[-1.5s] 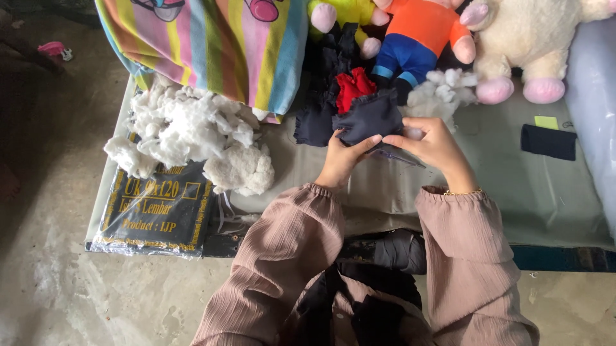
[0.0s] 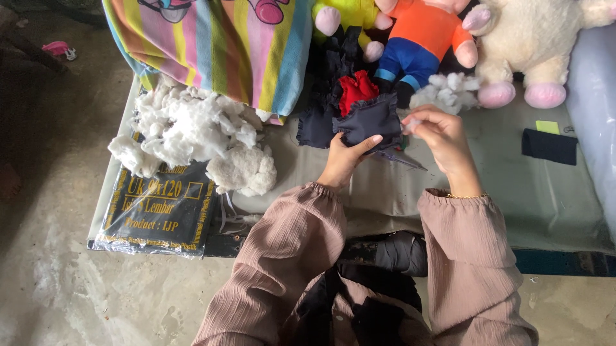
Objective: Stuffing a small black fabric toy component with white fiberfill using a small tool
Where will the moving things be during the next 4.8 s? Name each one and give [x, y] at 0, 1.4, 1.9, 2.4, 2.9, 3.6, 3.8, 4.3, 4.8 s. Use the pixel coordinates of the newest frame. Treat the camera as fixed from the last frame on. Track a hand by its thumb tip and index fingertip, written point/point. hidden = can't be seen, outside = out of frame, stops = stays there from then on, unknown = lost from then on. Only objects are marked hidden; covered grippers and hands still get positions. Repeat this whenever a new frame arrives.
small black fabric pouch: [369, 120] [377, 123] [373, 131] [374, 135] [386, 144] [381, 148] [382, 152] stops
purple-handled screwdriver: [398, 157] [398, 157] [398, 157] [426, 122] [446, 111] [426, 116] [416, 118] [410, 121] [395, 122]
left hand: [384, 134]/[367, 128] [383, 123]/[380, 140] [374, 133]/[367, 119] [381, 146]/[372, 136] [394, 156]/[388, 129] [390, 161]/[388, 133] [397, 165]/[394, 142] [395, 161]/[389, 143] [400, 164]/[393, 149]
right hand: [408, 126]/[405, 120] [380, 142]/[397, 116] [426, 106]/[414, 101] [419, 121]/[420, 115] [449, 105]/[453, 95] [431, 113]/[430, 103] [416, 119]/[413, 110] [408, 117]/[407, 109] [390, 125]/[386, 112]

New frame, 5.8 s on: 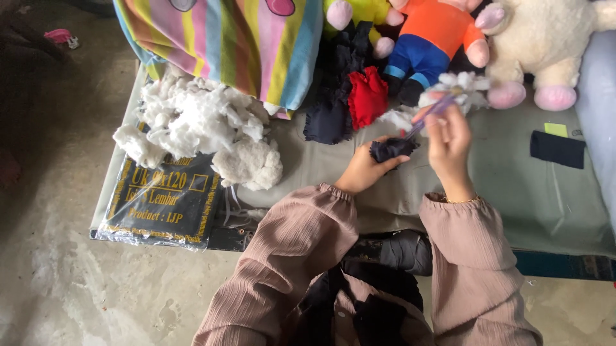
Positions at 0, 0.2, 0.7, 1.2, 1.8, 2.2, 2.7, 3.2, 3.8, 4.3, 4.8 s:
small black fabric pouch: [393, 149] [389, 155] [388, 146] [386, 146] [391, 148] [386, 153] [391, 150] [408, 126] [404, 147] [399, 150] [397, 157]
purple-handled screwdriver: [430, 114] [392, 121] [419, 111] [420, 110] [442, 108] [462, 113] [426, 138] [454, 139] [449, 141] [446, 146] [445, 145]
left hand: [409, 159]/[404, 140] [405, 165]/[400, 149] [402, 153]/[394, 140] [406, 154]/[390, 136] [407, 151]/[398, 144] [395, 149]/[388, 146] [405, 156]/[397, 138] [386, 140]/[383, 132] [385, 132]/[384, 129] [382, 131]/[381, 129] [381, 130]/[380, 132]
right hand: [431, 114]/[428, 100] [386, 130]/[387, 126] [415, 114]/[411, 104] [414, 110]/[412, 101] [440, 106]/[442, 95] [470, 112]/[483, 111] [398, 136]/[405, 131] [431, 118]/[433, 124] [414, 151]/[418, 135] [413, 150]/[414, 148] [414, 151]/[413, 156]

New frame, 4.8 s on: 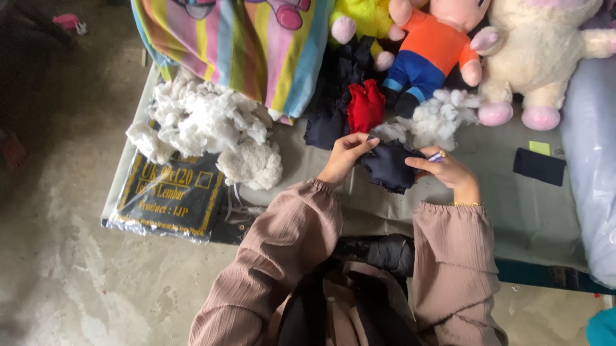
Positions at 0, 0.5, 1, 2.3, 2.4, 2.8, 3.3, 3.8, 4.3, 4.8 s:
small black fabric pouch: [390, 165] [396, 151] [396, 149] [388, 134] [389, 133] [397, 142] [389, 140] [385, 139] [389, 148] [385, 149]
purple-handled screwdriver: [434, 158] [440, 149] [443, 147] [480, 144] [479, 144] [458, 145] [442, 150] [447, 145] [444, 146] [434, 148]
left hand: [376, 140]/[375, 141] [378, 142]/[379, 133] [371, 143]/[375, 130] [374, 139]/[365, 135] [375, 138]/[366, 134] [385, 148]/[378, 145] [386, 147]/[376, 136] [384, 146]/[377, 138] [390, 156]/[382, 152] [389, 151]/[380, 149]
right hand: [406, 161]/[405, 165] [410, 146]/[411, 153] [411, 145]/[411, 151] [513, 123]/[480, 133] [511, 122]/[481, 131] [472, 121]/[439, 132] [448, 130]/[419, 137] [459, 121]/[427, 134] [447, 123]/[420, 141] [432, 126]/[410, 143]

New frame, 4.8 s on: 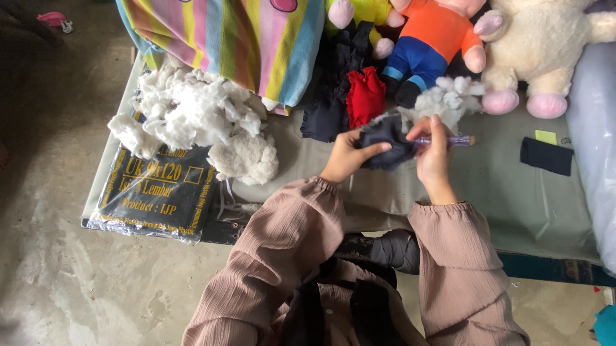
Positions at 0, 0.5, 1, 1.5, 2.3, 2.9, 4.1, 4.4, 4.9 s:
small black fabric pouch: [387, 142] [387, 137] [388, 144] [400, 140] [394, 147] [390, 145] [382, 146] stops
purple-handled screwdriver: [439, 140] [445, 135] [449, 136] [461, 134] [452, 137] [447, 138] [431, 142] [451, 136] [452, 138]
left hand: [391, 144]/[381, 143] [382, 139]/[376, 140] [392, 143]/[383, 141] [393, 142]/[398, 124] [394, 146]/[392, 133] [392, 141]/[390, 135] [386, 132]/[385, 128] [382, 134]/[381, 132] [387, 136]/[386, 134]
right hand: [437, 117]/[413, 136] [451, 110]/[425, 126] [458, 109]/[433, 128] [472, 107]/[444, 125] [461, 109]/[435, 130] [450, 112]/[423, 132] [422, 116]/[408, 138] [460, 111]/[435, 132] [468, 112]/[440, 132]

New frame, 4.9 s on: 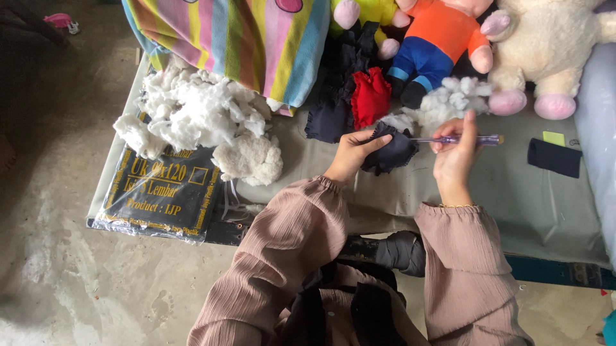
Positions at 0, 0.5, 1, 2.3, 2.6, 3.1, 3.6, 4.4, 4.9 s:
small black fabric pouch: [389, 148] [390, 153] [392, 153] [388, 155] [390, 155] [399, 159] [395, 154] stops
purple-handled screwdriver: [458, 139] [440, 142] [459, 138] [444, 144] [463, 140] [464, 146] [450, 140] [460, 141] [460, 137]
left hand: [392, 138]/[391, 135] [393, 139]/[391, 137] [400, 150]/[393, 141] [404, 151]/[396, 152] [402, 152]/[395, 142] [412, 170]/[409, 156] [410, 170]/[402, 158] [410, 170]/[399, 159] [399, 155]/[390, 155]
right hand: [475, 114]/[445, 134] [435, 116]/[417, 141] [474, 112]/[445, 134] [438, 120]/[422, 151] [483, 111]/[454, 136] [468, 117]/[446, 149] [451, 117]/[429, 146] [474, 116]/[444, 142] [477, 110]/[446, 133]

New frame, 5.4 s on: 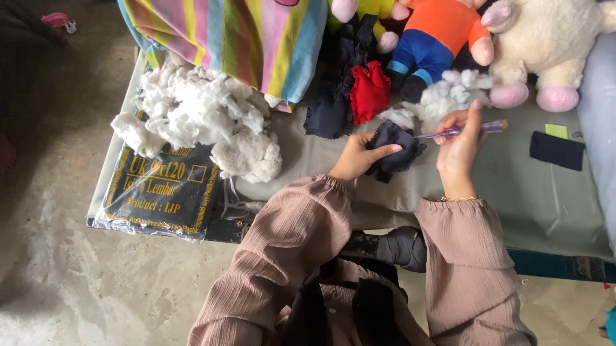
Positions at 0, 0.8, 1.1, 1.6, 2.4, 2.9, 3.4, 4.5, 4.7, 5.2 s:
purple-handled screwdriver: [462, 131] [455, 133] [445, 134] [455, 133] [440, 135] [439, 135] [439, 134] [438, 136] [438, 136] [446, 135]
right hand: [481, 102]/[449, 124] [467, 106]/[439, 130] [444, 107]/[421, 132] [469, 106]/[439, 129] [443, 109]/[419, 134] [442, 109]/[418, 134] [440, 108]/[417, 134] [438, 109]/[416, 135] [439, 109]/[416, 134] [449, 108]/[424, 134]

